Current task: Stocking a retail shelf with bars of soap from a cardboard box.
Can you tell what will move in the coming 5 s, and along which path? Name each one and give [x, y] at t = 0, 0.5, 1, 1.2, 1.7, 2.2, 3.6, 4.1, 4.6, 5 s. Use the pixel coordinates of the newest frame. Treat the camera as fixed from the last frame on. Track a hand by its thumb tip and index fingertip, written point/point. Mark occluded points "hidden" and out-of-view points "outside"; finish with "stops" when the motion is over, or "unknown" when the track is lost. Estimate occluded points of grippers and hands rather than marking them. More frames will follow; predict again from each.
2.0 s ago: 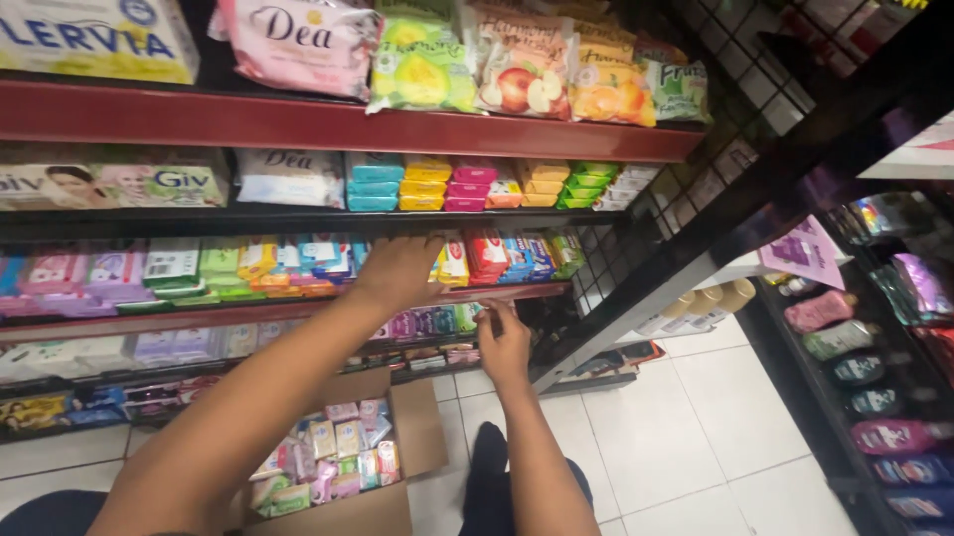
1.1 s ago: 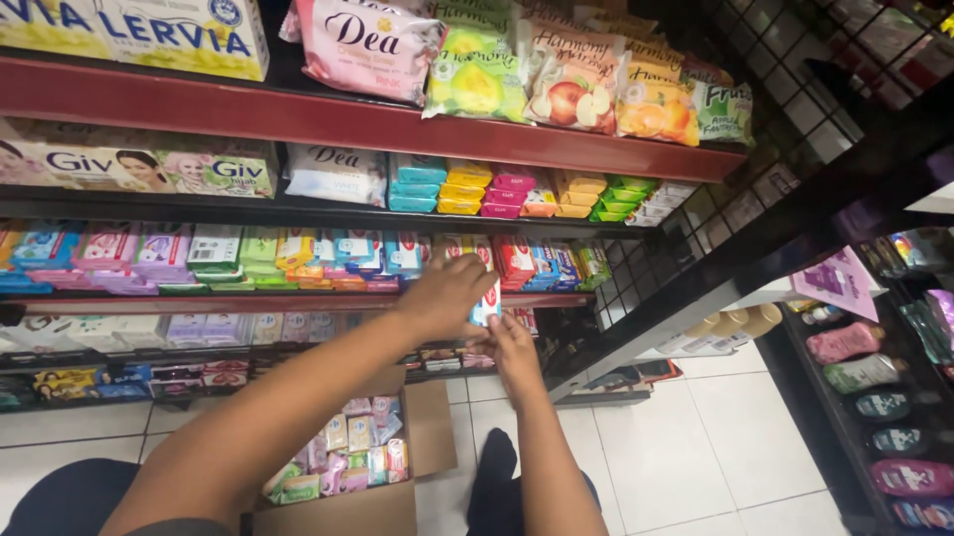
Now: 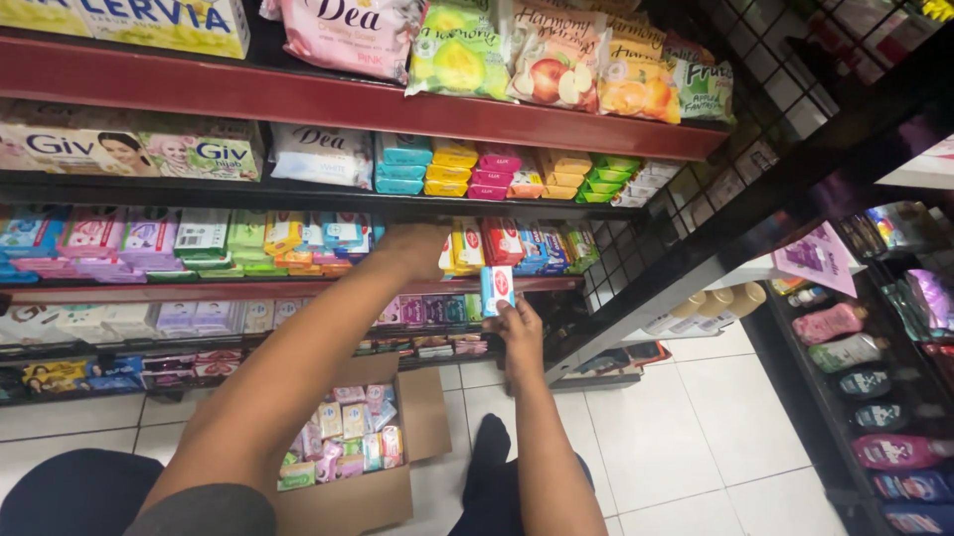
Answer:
light blue soap bar with red logo: [498, 290] [517, 287] [536, 286] [542, 286] [510, 289] [444, 280] [440, 250] [440, 248] stops
left hand: [438, 278]/[447, 238] [472, 270]/[473, 223] [473, 270]/[475, 233] [471, 273]/[466, 229] [433, 277]/[436, 247] [411, 260]/[415, 244] [423, 262]/[432, 239] [423, 264]/[432, 239] [423, 287]/[428, 254] [339, 408]/[352, 389]
right hand: [502, 303]/[495, 298] [522, 301]/[514, 295] [539, 300]/[533, 294] [544, 300]/[537, 294] [517, 299]/[507, 295] [460, 291]/[451, 294] [455, 298]/[450, 303] [453, 297]/[450, 304] [454, 302]/[453, 309] [439, 301]/[439, 303]

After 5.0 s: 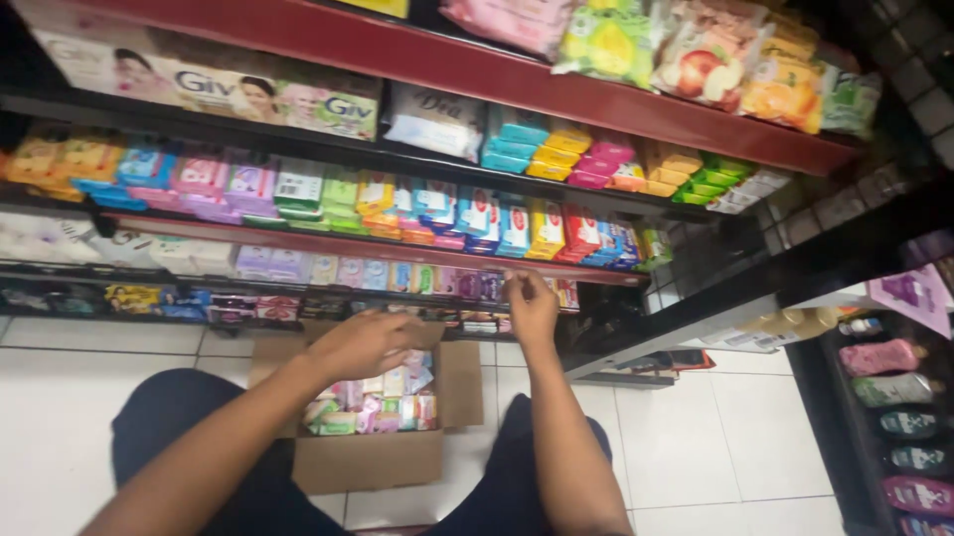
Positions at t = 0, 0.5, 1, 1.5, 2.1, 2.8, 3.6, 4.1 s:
left hand: [405, 364]/[418, 348] [389, 353]/[394, 334] [389, 358]/[396, 333] [388, 358]/[396, 336] [390, 360]/[397, 339] [389, 359]/[395, 338] [399, 368]/[406, 346] [397, 366]/[405, 344]
right hand: [511, 276]/[510, 278] [471, 245]/[488, 220] [485, 234]/[509, 223] [508, 239]/[519, 230] [517, 265]/[517, 226] [449, 214]/[473, 182] [516, 237]/[534, 221] [434, 227]/[455, 187]

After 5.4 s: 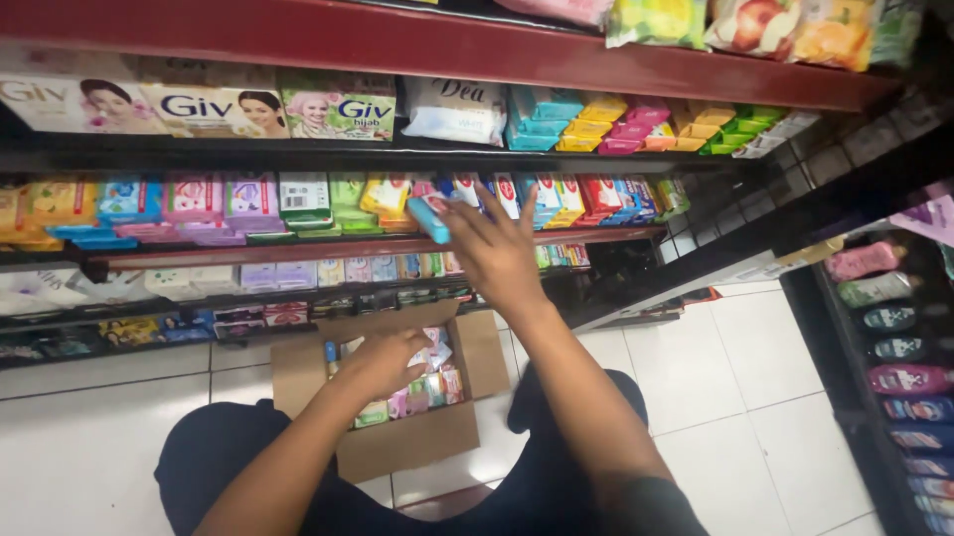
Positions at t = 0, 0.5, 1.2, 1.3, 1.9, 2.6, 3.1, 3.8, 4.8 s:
light blue soap bar with white label: [428, 220] [545, 203] [535, 206] [535, 206] [534, 204] [538, 198] [542, 196] stops
right hand: [454, 241]/[443, 211] [560, 215]/[567, 190] [533, 217]/[547, 190] [527, 217]/[546, 190] [526, 217]/[552, 189] [527, 214]/[556, 183] [517, 229]/[554, 192] [511, 252]/[551, 197] [518, 245]/[524, 227]

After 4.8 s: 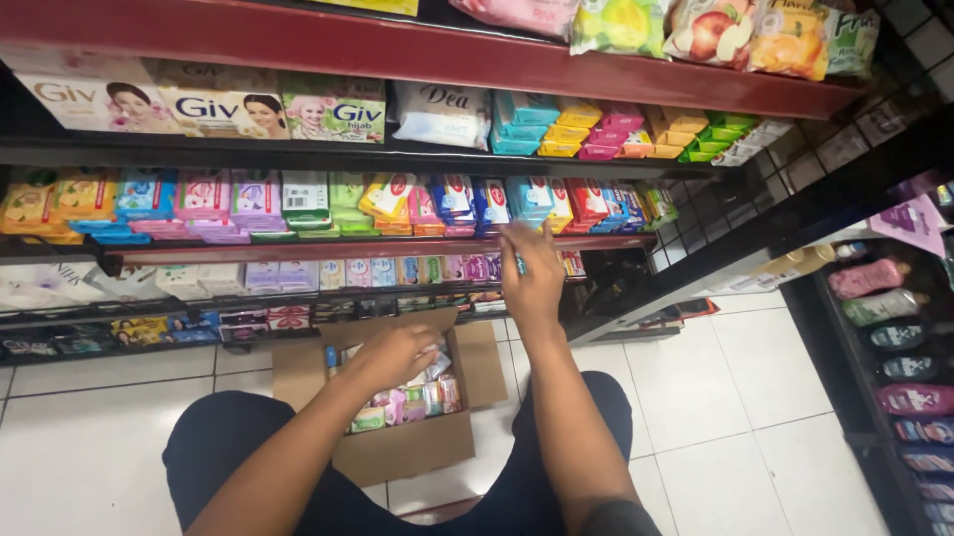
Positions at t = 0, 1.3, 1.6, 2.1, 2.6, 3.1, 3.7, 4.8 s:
dark blue soap bar: [453, 194] [453, 194] [453, 194] [454, 194] [463, 201] [477, 192] [496, 199] [497, 199]
left hand: [435, 357]/[439, 345] [457, 236]/[456, 222] [445, 241]/[440, 208] [458, 232]/[443, 190] [448, 237]/[456, 203] [480, 224]/[477, 182] [496, 236]/[486, 207] [487, 239]/[486, 206]
right hand: [504, 241]/[510, 223] [503, 354]/[501, 323] stops

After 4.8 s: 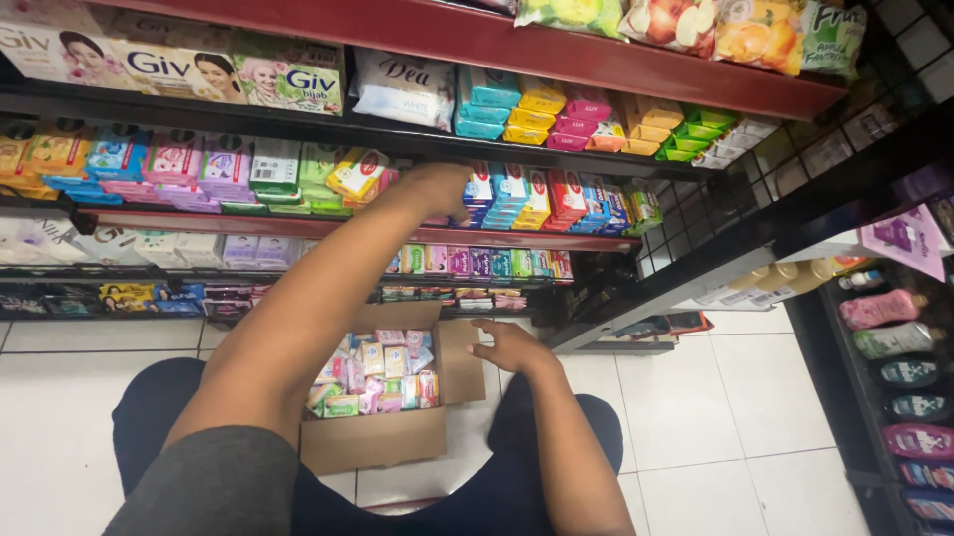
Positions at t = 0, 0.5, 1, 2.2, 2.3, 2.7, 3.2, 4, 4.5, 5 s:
pink soap bar: hidden hidden hidden hidden hidden hidden hidden [434, 194] [393, 192] [429, 196]
left hand: [463, 225]/[466, 192] [469, 230]/[470, 183] [469, 231]/[467, 187] [468, 224]/[469, 183] [467, 224]/[470, 196] [470, 224]/[473, 180] [468, 223]/[474, 160] [445, 219]/[455, 144] [398, 223]/[400, 156] [434, 220]/[439, 164]
right hand: [468, 350]/[474, 320] [467, 351]/[473, 321] [480, 305]/[489, 304] [506, 233]/[529, 188] [505, 232]/[527, 187] [504, 231]/[521, 188] [508, 234]/[534, 183] [518, 236]/[550, 188] [547, 255]/[568, 220] [544, 254]/[562, 225]

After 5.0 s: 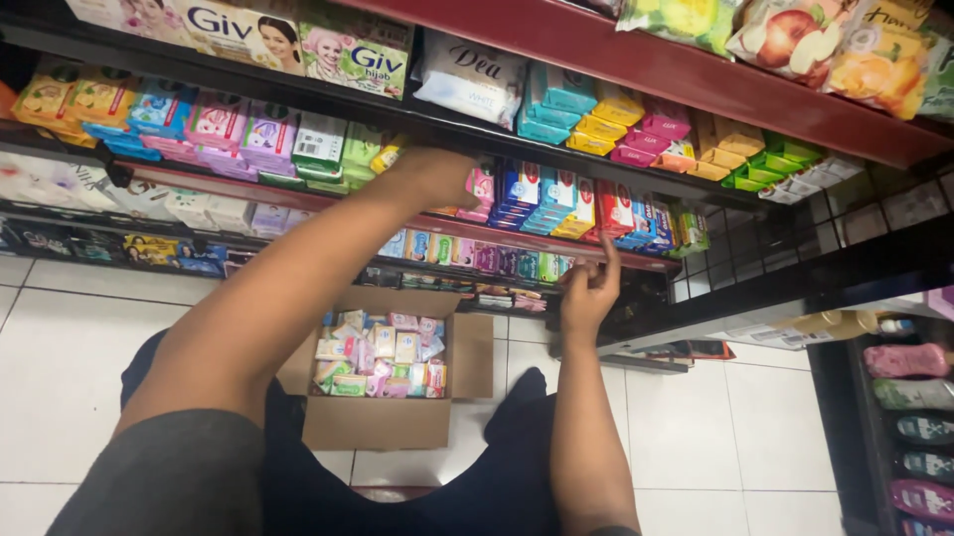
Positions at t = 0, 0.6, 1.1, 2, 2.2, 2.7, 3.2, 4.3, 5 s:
yellow soap bar with red logo: [388, 155] [388, 155] [388, 155] [423, 171] [420, 171] [413, 166] [420, 168] [450, 175] [452, 177]
left hand: [473, 210]/[485, 153] [460, 222]/[495, 153] [464, 226]/[490, 152] [415, 220]/[427, 163] [401, 213]/[426, 152] [399, 208]/[396, 151] [405, 194]/[433, 140] [421, 206]/[474, 135] [422, 193]/[474, 136]
right hand: [579, 260]/[601, 232] [576, 263]/[594, 240] [577, 265]/[594, 239] [576, 263]/[594, 240] [574, 264]/[590, 239] stops

